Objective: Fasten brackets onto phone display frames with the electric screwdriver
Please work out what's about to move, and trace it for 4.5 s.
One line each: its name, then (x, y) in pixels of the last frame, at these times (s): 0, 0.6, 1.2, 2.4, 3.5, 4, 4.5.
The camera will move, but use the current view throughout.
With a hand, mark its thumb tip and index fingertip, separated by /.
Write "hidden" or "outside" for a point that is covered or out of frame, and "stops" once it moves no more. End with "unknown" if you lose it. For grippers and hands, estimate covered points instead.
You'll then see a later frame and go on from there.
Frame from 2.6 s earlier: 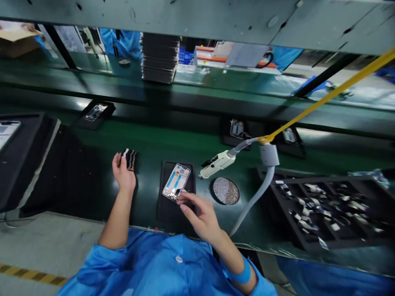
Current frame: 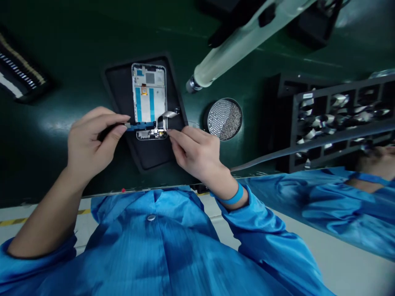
thin blue-black bracket: (141, 127) (147, 129) (136, 135) (149, 140) (149, 141) (147, 140) (144, 137)
left hand: (126, 127)/(133, 119) (130, 136)/(142, 127) (122, 145)/(130, 131) (139, 137)/(141, 132) (142, 135)/(139, 135) (161, 173)/(160, 150) (158, 167)/(163, 144)
right hand: (173, 139)/(166, 133) (170, 136)/(164, 132) (165, 137)/(162, 136) (158, 138)/(159, 140) (162, 146)/(151, 137) (162, 153)/(152, 142) unknown

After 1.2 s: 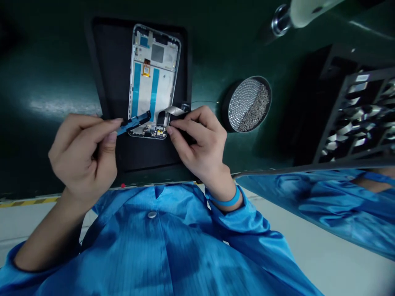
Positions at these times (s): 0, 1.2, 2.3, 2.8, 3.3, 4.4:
white electric screwdriver: (309, 12) (309, 12) (309, 12) (309, 12) (309, 12) (384, 45)
thin blue-black bracket: (134, 123) (150, 129) (150, 131) (147, 130) (144, 126) (144, 126)
left hand: (115, 137)/(124, 118) (137, 126)/(140, 119) (142, 123)/(137, 123) (164, 170)/(164, 143) (160, 162)/(168, 136) (164, 163)/(170, 135)
right hand: (171, 127)/(167, 125) (162, 128)/(164, 131) (166, 139)/(153, 126) (167, 148)/(154, 133) unknown

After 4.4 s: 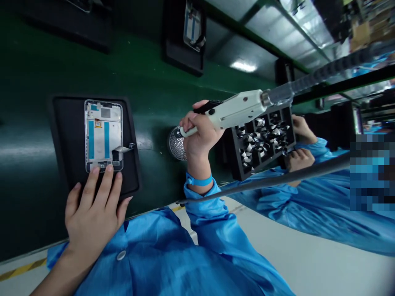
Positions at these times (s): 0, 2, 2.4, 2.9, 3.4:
white electric screwdriver: (230, 112) hidden (248, 136) (228, 130) (226, 133)
black foam tray: (96, 148) (96, 148) (84, 168) hidden hidden
phone display frame: (104, 136) (104, 136) (87, 144) hidden hidden
left hand: (127, 197)/(123, 173) (128, 201)/(127, 184) (82, 208)/(74, 214) unknown

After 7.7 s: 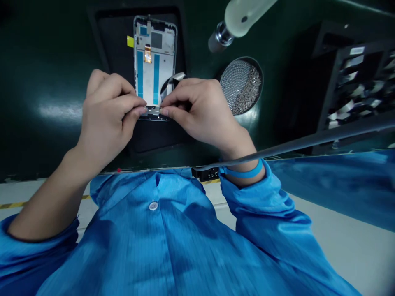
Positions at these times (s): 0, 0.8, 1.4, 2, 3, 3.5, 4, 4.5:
white electric screwdriver: (246, 15) (246, 15) (246, 15) (246, 15) (246, 15) outside outside hidden
thin blue-black bracket: (153, 112) (151, 111) (150, 111) (150, 110) (149, 105) stops
left hand: (148, 102)/(148, 108) (157, 136)/(159, 121) (162, 149)/(173, 129) (165, 149)/(171, 127) (164, 150)/(174, 129) (161, 140)/(169, 117) (162, 142)/(171, 115) (165, 140)/(172, 120)
right hand: (158, 109)/(159, 113) (169, 124)/(160, 115) (172, 107)/(169, 104) (164, 98)/(162, 107) outside/(193, 68) (229, 31)/(238, 4) (257, 26)/(246, 20) outside

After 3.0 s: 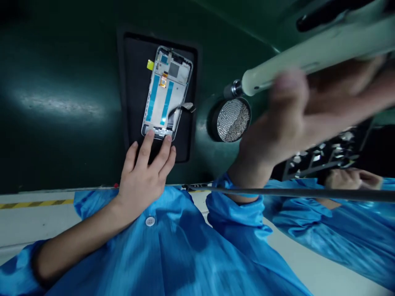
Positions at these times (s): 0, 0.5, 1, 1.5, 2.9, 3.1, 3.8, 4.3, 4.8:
white electric screwdriver: (309, 56) outside (337, 79) outside hidden (244, 99) (338, 81) (325, 79) (303, 62)
phone display frame: hidden hidden hidden hidden hidden hidden hidden outside (171, 115)
left hand: (165, 167)/(178, 149) (163, 157)/(175, 138) (164, 158)/(177, 136) (167, 157)/(176, 140) (171, 158)/(177, 143) (168, 155)/(174, 140) outside unknown
right hand: (274, 71)/(204, 101) (240, 83)/(246, 62) (258, 80)/(248, 71) (317, 69)/(325, 57) unknown

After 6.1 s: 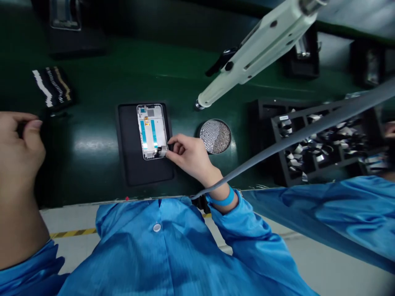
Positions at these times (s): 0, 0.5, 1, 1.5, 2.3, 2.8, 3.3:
phone display frame: (152, 132) (151, 123) stops
thin blue-black bracket: (87, 130) (134, 146) hidden hidden (158, 160) (154, 153) (153, 150)
right hand: (164, 151)/(168, 147) (161, 132)/(168, 131) (171, 148)/(174, 152) (166, 137)/(172, 141) (165, 159)/(163, 159) (167, 145)/(169, 148) (163, 146)/(163, 150)

